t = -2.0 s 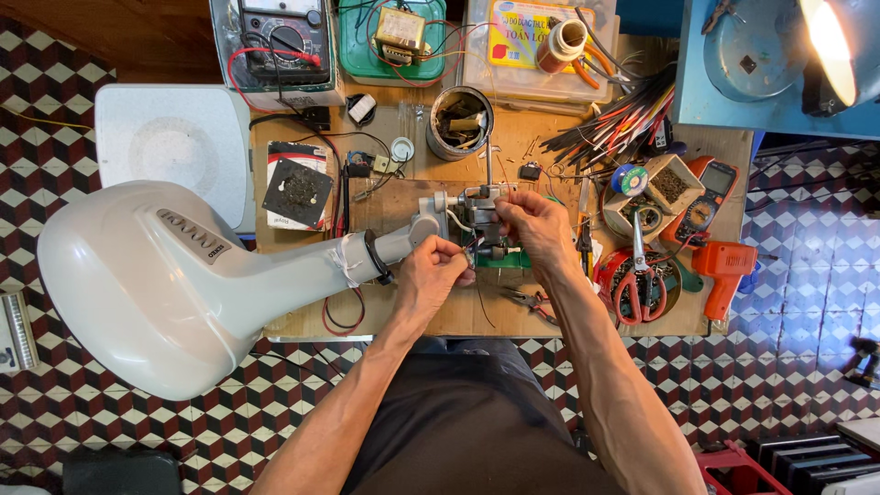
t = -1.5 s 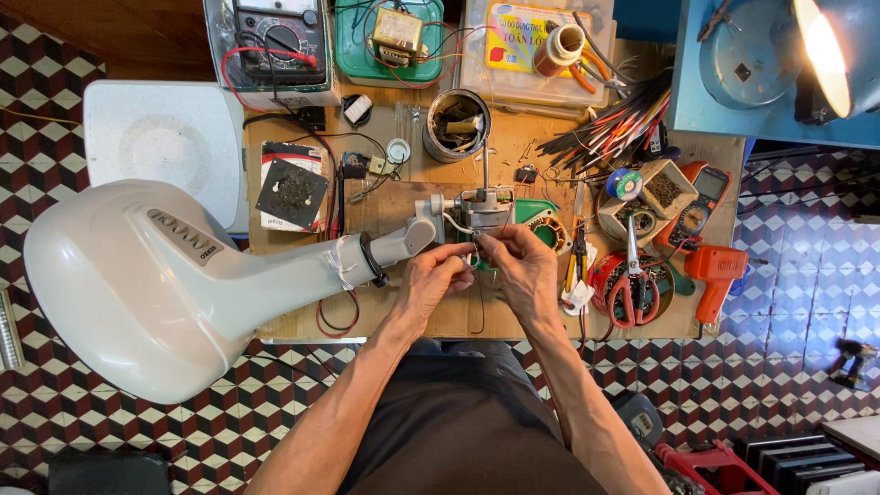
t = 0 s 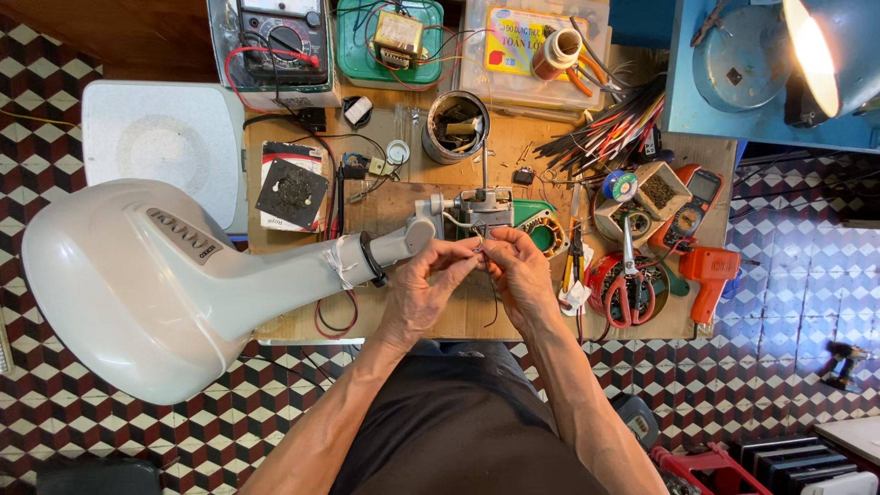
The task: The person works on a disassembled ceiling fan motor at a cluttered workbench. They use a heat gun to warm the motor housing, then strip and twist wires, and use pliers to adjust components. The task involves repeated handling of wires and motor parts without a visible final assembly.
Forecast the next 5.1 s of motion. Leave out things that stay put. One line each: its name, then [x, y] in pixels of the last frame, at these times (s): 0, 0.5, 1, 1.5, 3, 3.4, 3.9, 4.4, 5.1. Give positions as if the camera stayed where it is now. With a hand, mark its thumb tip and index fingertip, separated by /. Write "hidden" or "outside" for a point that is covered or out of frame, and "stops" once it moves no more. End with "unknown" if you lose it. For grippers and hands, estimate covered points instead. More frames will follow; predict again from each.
thin red wire: [478, 237] [486, 190] [487, 164] [483, 228] [416, 256] [405, 256] [408, 254] [431, 233] [417, 226]
thin black wire: [494, 298] [494, 299] [484, 297] [483, 297] [470, 306] [476, 304] [481, 305] [482, 302] [460, 295]
left hand: [469, 267]/[470, 257] [485, 237]/[492, 226] [469, 232]/[473, 227] [464, 226]/[459, 232] [457, 254]/[462, 260] [461, 257]/[465, 263] [470, 260]/[470, 265] [474, 270]/[472, 271] [465, 266]/[459, 269]
right hand: [493, 243]/[497, 233] [488, 223]/[493, 198] [484, 176]/[489, 182] [509, 231]/[505, 235] [479, 250]/[474, 253] [475, 240]/[475, 250] [481, 242]/[474, 246] stops

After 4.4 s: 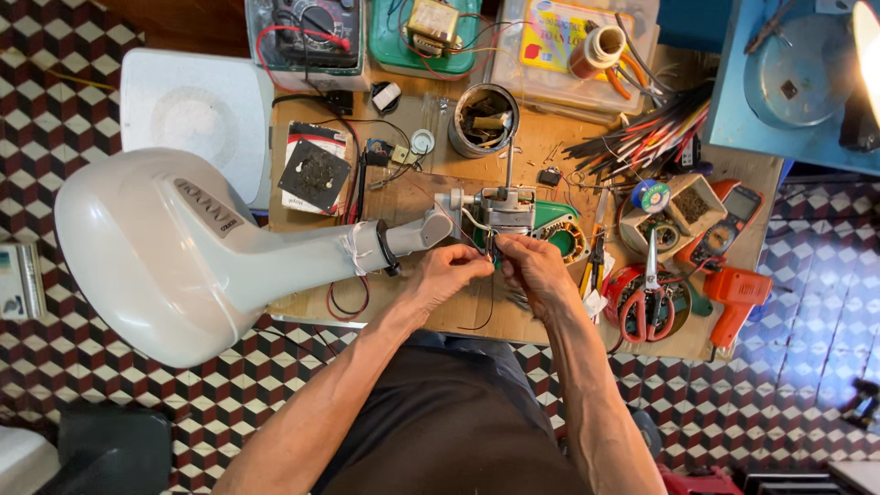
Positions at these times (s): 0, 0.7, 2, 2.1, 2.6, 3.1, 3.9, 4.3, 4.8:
thin red wire: [447, 224] [433, 215] [434, 220] [435, 220] [438, 218] [435, 230] [431, 237] [427, 243] [428, 245]
thin black wire: [492, 298] [471, 290] [466, 289] [466, 289] [461, 290] [470, 280] [464, 292] stops
left hand: [487, 266]/[485, 266] [478, 261]/[472, 264] [475, 258]/[468, 264] [475, 257]/[469, 263] [475, 253]/[474, 256] [479, 253]/[474, 261] [470, 252]/[476, 260] [462, 257]/[471, 258] [465, 257]/[473, 261]

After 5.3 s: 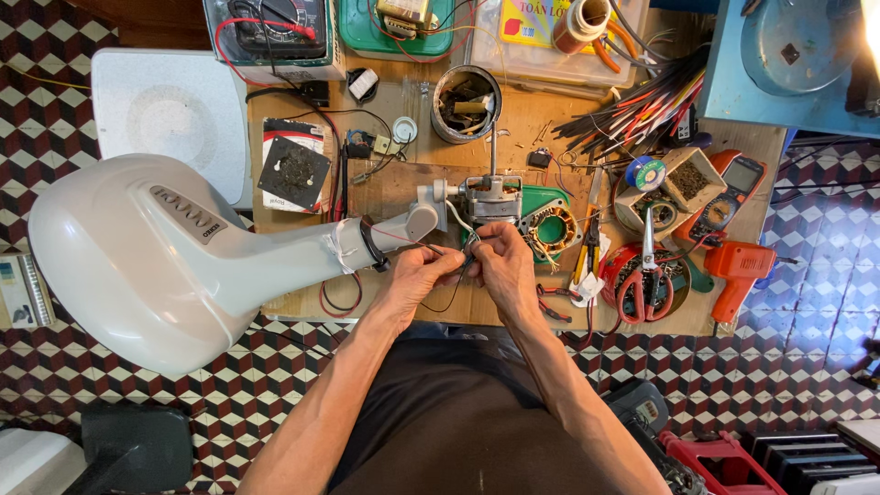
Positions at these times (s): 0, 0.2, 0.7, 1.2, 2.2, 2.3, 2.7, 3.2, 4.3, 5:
thin red wire: [413, 241] [411, 238] [410, 241] [414, 234] [440, 218] [440, 213] [432, 209] [432, 208] [446, 206] [442, 210]
thin black wire: [455, 290] [457, 291] [463, 293] [472, 296] [464, 293] [463, 286] [462, 287] [471, 286] [451, 280] [464, 279]
left hand: [457, 257]/[461, 260] [459, 260]/[464, 262] [458, 249]/[461, 253] [457, 248]/[458, 245] [464, 223]/[462, 235] [460, 221]/[464, 230] [459, 222]/[465, 231] [457, 223]/[461, 230] [470, 233]/[464, 224] [466, 216]/[464, 224]
right hand: [479, 241]/[478, 233] [475, 239]/[484, 249] [484, 238]/[489, 246] [476, 242]/[480, 255] [463, 253]/[473, 247] [465, 250]/[471, 244] [468, 247]/[469, 247] [483, 252]/[483, 244] [463, 244]/[460, 238] [470, 254]/[467, 249]

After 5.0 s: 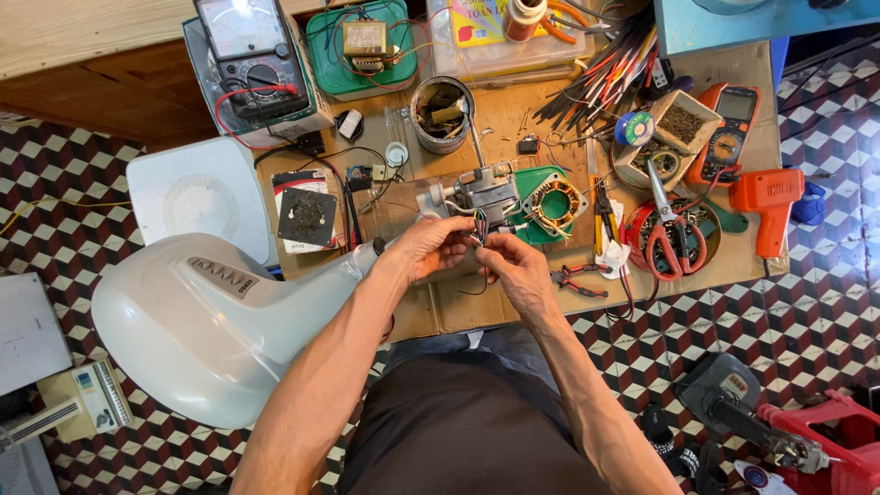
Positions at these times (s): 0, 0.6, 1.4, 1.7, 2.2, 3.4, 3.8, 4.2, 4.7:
thin black wire: [485, 278] [493, 276] [493, 275] [492, 276] [494, 272] [532, 253] [555, 244] [540, 217] [539, 245]
red-handled scissors: [668, 219] [668, 219] [668, 219] [668, 219] [668, 219] [668, 219] [651, 212] [663, 206] [659, 221]
left hand: [471, 220]/[472, 229] [469, 222]/[472, 224] [465, 219]/[468, 218] [464, 221]/[468, 220] [469, 222]/[469, 218] [525, 267]/[527, 246] [553, 251]/[548, 233] [537, 236]/[531, 217] [538, 259]/[533, 246]
right hand: [482, 251]/[479, 248] [482, 237]/[478, 245] [481, 237]/[478, 236] [485, 235]/[478, 232] [498, 235]/[480, 229] [586, 243]/[577, 249] [652, 252]/[678, 235] [642, 253]/[654, 233] [594, 228]/[611, 212]

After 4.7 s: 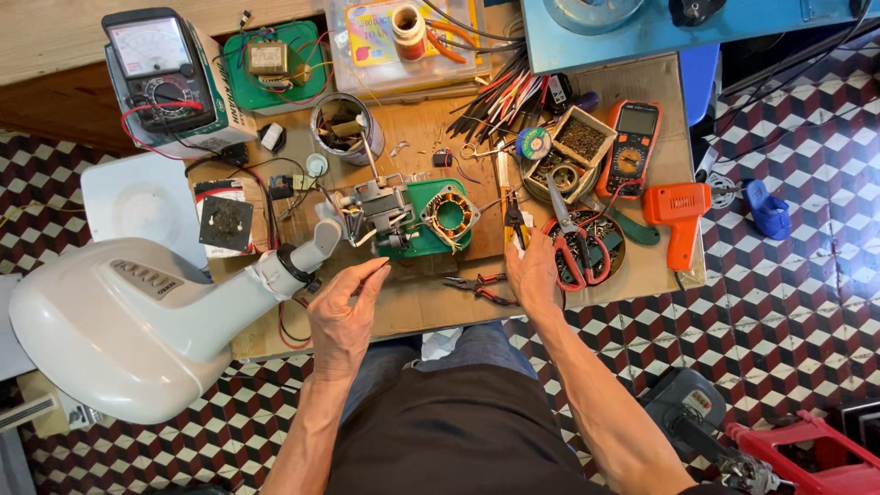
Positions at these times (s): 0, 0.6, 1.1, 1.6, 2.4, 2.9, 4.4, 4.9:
yellow-handled wire stripper: [514, 220] [516, 227] [468, 278] [402, 277] [412, 270] [414, 269] [559, 226] [559, 226]
thin red wire: hidden hidden hidden hidden hidden hidden [342, 207] [333, 190]
thin black wire: [385, 260] [369, 252] [378, 244] [367, 240] [365, 242] [364, 245] hidden hidden
left hand: [383, 273]/[380, 261] [359, 260]/[368, 252] [373, 253]/[382, 247] [363, 251]/[370, 248] [362, 253]/[365, 249] [361, 257]/[363, 250] [321, 190]/[340, 205] [311, 193]/[334, 200]
right hand: [508, 245]/[527, 230] [498, 240]/[524, 240] [456, 299]/[470, 271] [396, 301]/[413, 254] [403, 292]/[424, 260] [414, 291]/[425, 268] [443, 265]/[449, 264] [401, 239]/[406, 234]

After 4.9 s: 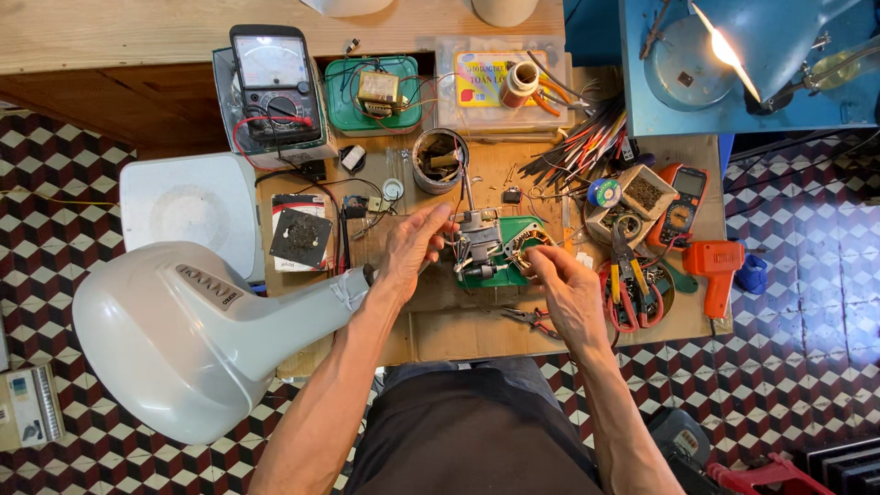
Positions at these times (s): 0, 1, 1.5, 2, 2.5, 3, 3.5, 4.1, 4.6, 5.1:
yellow-handled wire stripper: [623, 258] [623, 258] [632, 257] [687, 255] [526, 236] [517, 239] [512, 239] [516, 244] [566, 232] [633, 234]
thin red wire: [457, 210] [459, 217] [441, 198] [436, 191] [478, 199] [477, 202] [478, 204] [488, 209] [513, 217] [449, 189]
left hand: [442, 211]/[449, 219] [446, 215]/[448, 217] [438, 207]/[427, 188] [429, 193]/[429, 174] [474, 210]/[476, 204] [476, 212]/[479, 206] [478, 213]/[479, 208] [487, 216]/[482, 213] [503, 218]/[498, 219] [445, 192]/[440, 189]
right hand: [536, 259]/[527, 256] [673, 294]/[667, 299] [610, 277]/[643, 258] [687, 271]/[660, 255] [518, 256]/[531, 223] [506, 260]/[528, 219] [502, 261]/[525, 223] [516, 260]/[529, 242] [554, 243]/[552, 272] [622, 242]/[636, 232]

